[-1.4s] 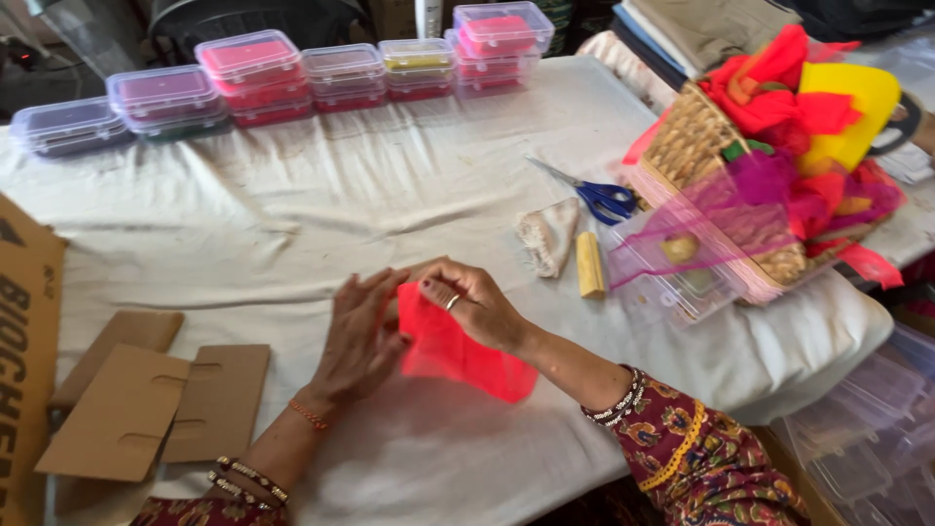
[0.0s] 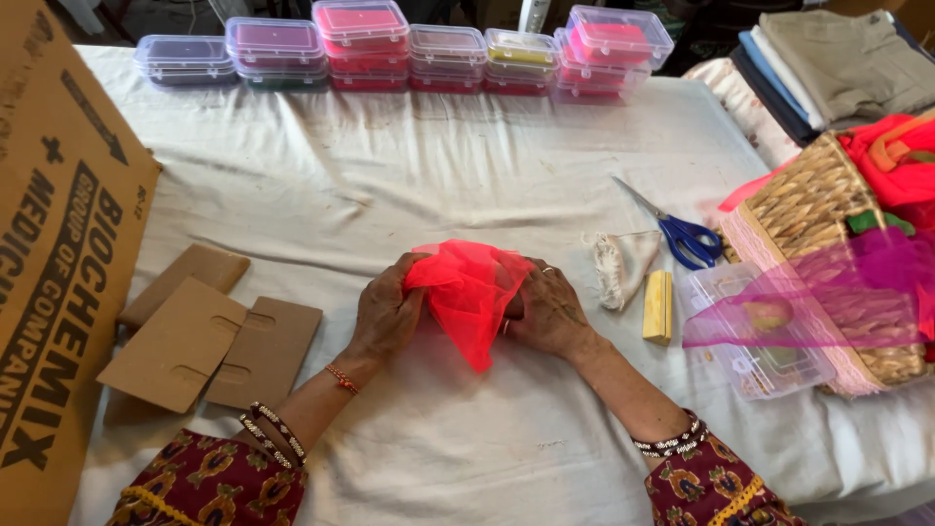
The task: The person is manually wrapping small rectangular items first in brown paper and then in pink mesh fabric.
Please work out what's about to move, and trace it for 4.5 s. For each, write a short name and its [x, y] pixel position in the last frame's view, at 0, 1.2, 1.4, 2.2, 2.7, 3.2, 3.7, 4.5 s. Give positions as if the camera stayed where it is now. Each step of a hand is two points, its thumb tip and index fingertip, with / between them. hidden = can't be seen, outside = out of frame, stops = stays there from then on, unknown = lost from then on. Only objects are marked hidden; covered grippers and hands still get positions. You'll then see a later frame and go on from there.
pink mesh fabric: [467, 292] [478, 269] [466, 277] [467, 300] [462, 299] [470, 290] [467, 339] [473, 306]
small box wrapped in brown paper: [504, 281] [556, 237] stops
left hand: [423, 278]/[430, 260] [381, 247]/[395, 236] [390, 255]/[370, 216] [464, 357]/[469, 325] [459, 359]/[476, 332] [435, 314]/[447, 299] [466, 324]/[466, 299] [433, 294]/[421, 265]
right hand: [493, 324]/[496, 256] [543, 252]/[542, 250] [530, 263]/[528, 261] [495, 304]/[499, 273] [503, 301]/[501, 285] [548, 250]/[546, 244] [485, 322]/[484, 273] [527, 259]/[548, 221]

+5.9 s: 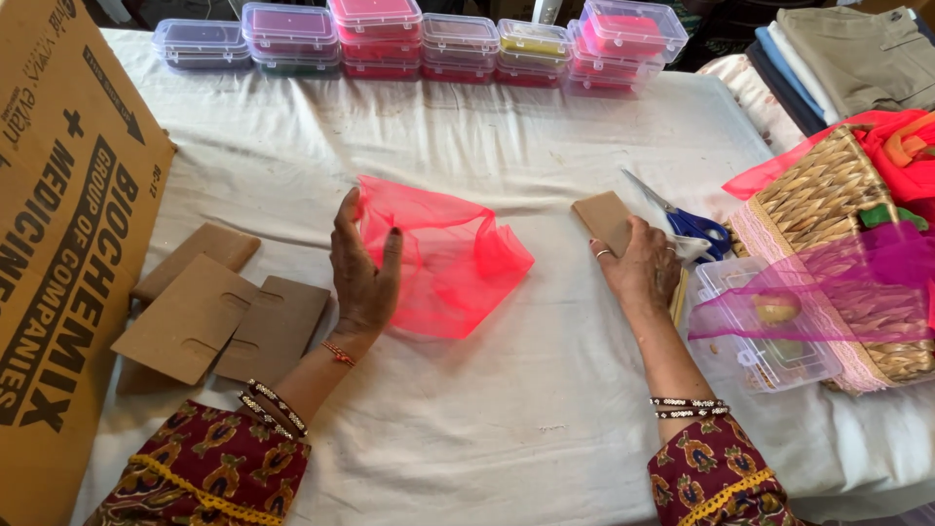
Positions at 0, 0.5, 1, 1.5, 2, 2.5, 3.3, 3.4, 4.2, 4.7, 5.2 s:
pink mesh fabric: [438, 260] [420, 258] [482, 253] [499, 246] [495, 285] [504, 291] [507, 288] [509, 290] [513, 294] [516, 293] [528, 301]
left hand: [392, 229]/[357, 194] [465, 319]/[461, 308] [477, 302]/[478, 267] [447, 292]/[446, 292] [467, 298]/[468, 273] [446, 283]/[426, 235] [452, 293]/[427, 242] [451, 292]/[426, 242] [454, 293]/[432, 249] [453, 293]/[432, 251] [431, 287]/[444, 271]
right hand: [590, 249]/[630, 220] [511, 278]/[526, 238] [581, 243]/[578, 225] [536, 267]/[536, 249] [535, 283]/[530, 253] [608, 246]/[595, 224] [584, 256]/[584, 209] [578, 251]/[586, 207] [632, 238]/[623, 205] [620, 229]/[621, 221] [668, 228]/[665, 219]

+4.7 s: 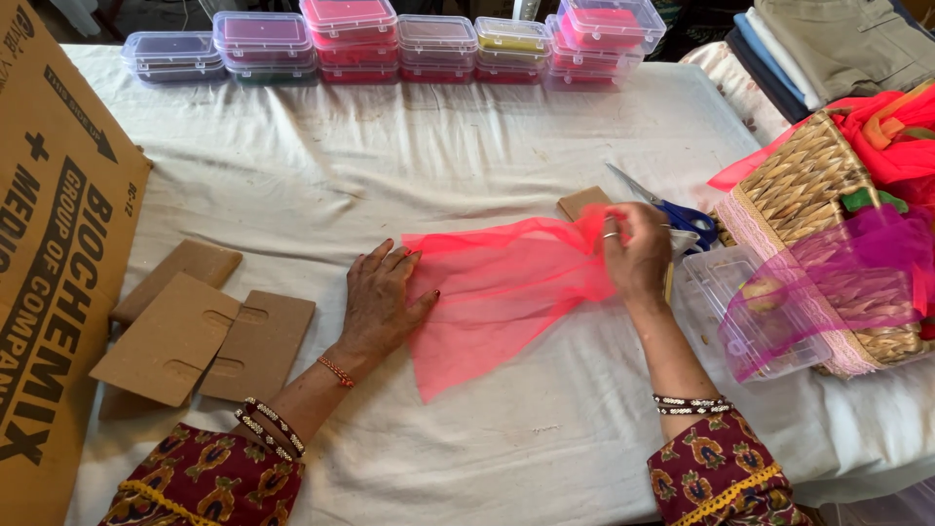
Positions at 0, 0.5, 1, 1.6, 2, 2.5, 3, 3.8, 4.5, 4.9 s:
pink mesh fabric: [500, 292] [514, 299] [505, 289] [464, 281] [467, 277] [468, 276] [477, 281] [471, 286] [470, 287] [472, 294]
left hand: [436, 295]/[413, 254] [412, 291]/[424, 274] [423, 267]/[419, 262] [424, 273]/[429, 252] [445, 305]/[438, 263] [445, 304]/[438, 263] [446, 304]/[439, 264] [397, 258]/[390, 245] [377, 258]/[379, 256] [401, 264]/[399, 262]
right hand: [601, 222]/[601, 214] [649, 220]/[646, 211] [638, 221]/[636, 214] [585, 241]/[572, 232] [538, 267]/[553, 267] [506, 291]/[512, 281] [565, 243]/[577, 248] [558, 245]/[558, 236] [567, 248]/[565, 247] [548, 246]/[562, 253]

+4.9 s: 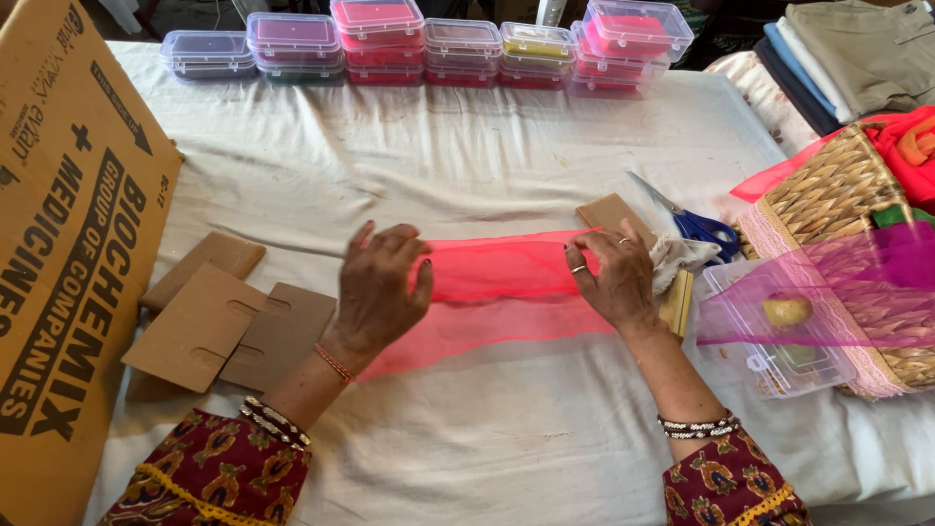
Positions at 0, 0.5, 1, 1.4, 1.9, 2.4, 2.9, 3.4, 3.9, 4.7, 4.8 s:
small box wrapped in brown paper: [614, 228] [614, 228] [614, 231] [617, 231] [535, 246] [502, 288] [503, 289] [502, 290] [505, 291] [495, 289] [492, 288]
left hand: [420, 262]/[417, 259] [467, 323]/[466, 272] [467, 323]/[466, 275] [467, 323]/[466, 274] [469, 322]/[460, 267] [472, 326]/[456, 249] [474, 323]/[466, 265] [474, 323]/[467, 265] [476, 324]/[467, 265] [485, 348]/[480, 340] [476, 329]/[475, 318]
right hand: [567, 250]/[580, 258] [530, 292]/[527, 251] [608, 249]/[631, 220] [602, 254]/[643, 221] [536, 280]/[565, 224] [513, 324]/[508, 263] [522, 299]/[522, 251] [516, 302]/[521, 260] [513, 316]/[510, 268] [512, 310]/[504, 269] [519, 295]/[513, 258]

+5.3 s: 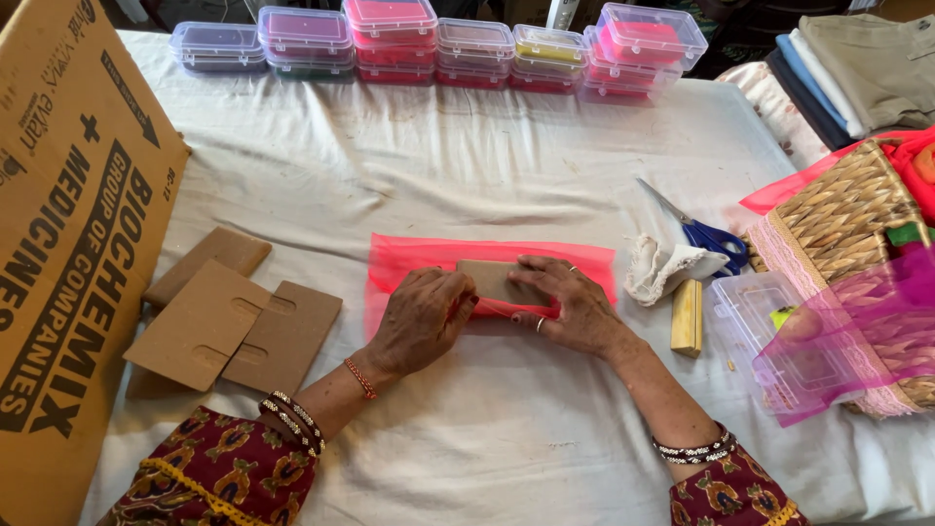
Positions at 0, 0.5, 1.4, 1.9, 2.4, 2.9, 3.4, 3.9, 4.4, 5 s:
small box wrapped in brown paper: [504, 286] [504, 285] [505, 289] [514, 292] [510, 291] [505, 292] [511, 295] [519, 278] [500, 297] [489, 327]
left hand: [474, 299]/[465, 296] [470, 328]/[470, 303] [521, 366]/[530, 353] [485, 292]/[485, 266] [495, 321]/[503, 263] [514, 369]/[511, 363] [463, 295]/[466, 284] [460, 290]/[461, 263] [464, 266]/[458, 261] [459, 250]/[454, 256]
right hand: [515, 322]/[513, 271] [527, 301]/[525, 287] [527, 293]/[530, 287] [532, 281]/[531, 266] [516, 313]/[521, 262] [529, 288]/[531, 261] [514, 330]/[515, 269] [522, 304]/[534, 263] [509, 334]/[514, 279] [503, 364]/[500, 307]

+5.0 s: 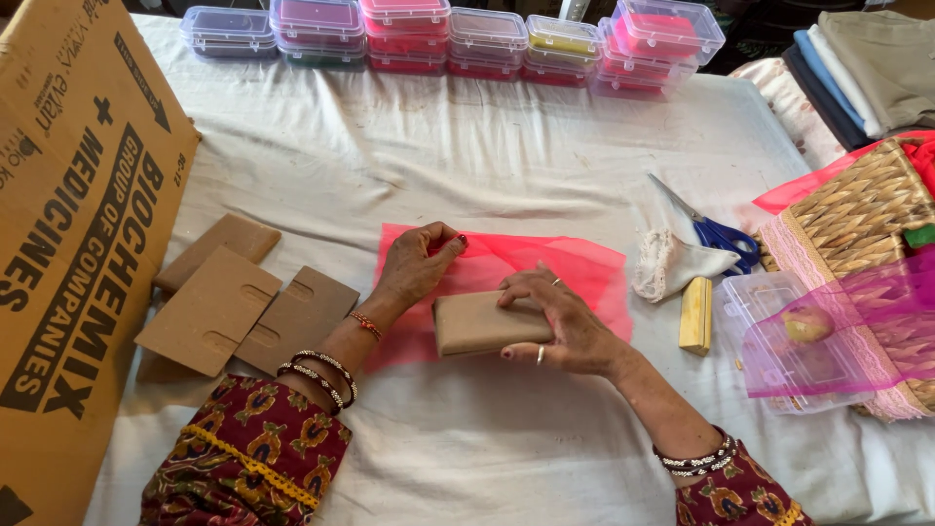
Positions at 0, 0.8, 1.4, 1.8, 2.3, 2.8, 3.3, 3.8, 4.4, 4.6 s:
pink mesh fabric: [500, 285] [499, 287] [497, 286] [498, 286] [505, 286] [501, 302] [499, 301] [499, 302] [492, 306] [492, 305]
small box wrapped in brown paper: [492, 321] [506, 293] stops
left hand: [463, 243]/[458, 250] [481, 274]/[482, 248] [486, 273]/[482, 261] [490, 272]/[487, 265] [469, 277]/[475, 268] [460, 299]/[466, 302] [498, 324]/[506, 286] [497, 337]/[512, 274] [501, 382]/[493, 365] [493, 367]/[490, 363]
right hand: [505, 359]/[503, 302] [509, 322]/[517, 269] [496, 330]/[492, 275] [532, 285]/[557, 244] [608, 259]/[602, 281] [529, 300]/[545, 292] [542, 278]/[550, 282] [529, 292]/[526, 264] [530, 289]/[525, 272] [521, 298]/[521, 276]

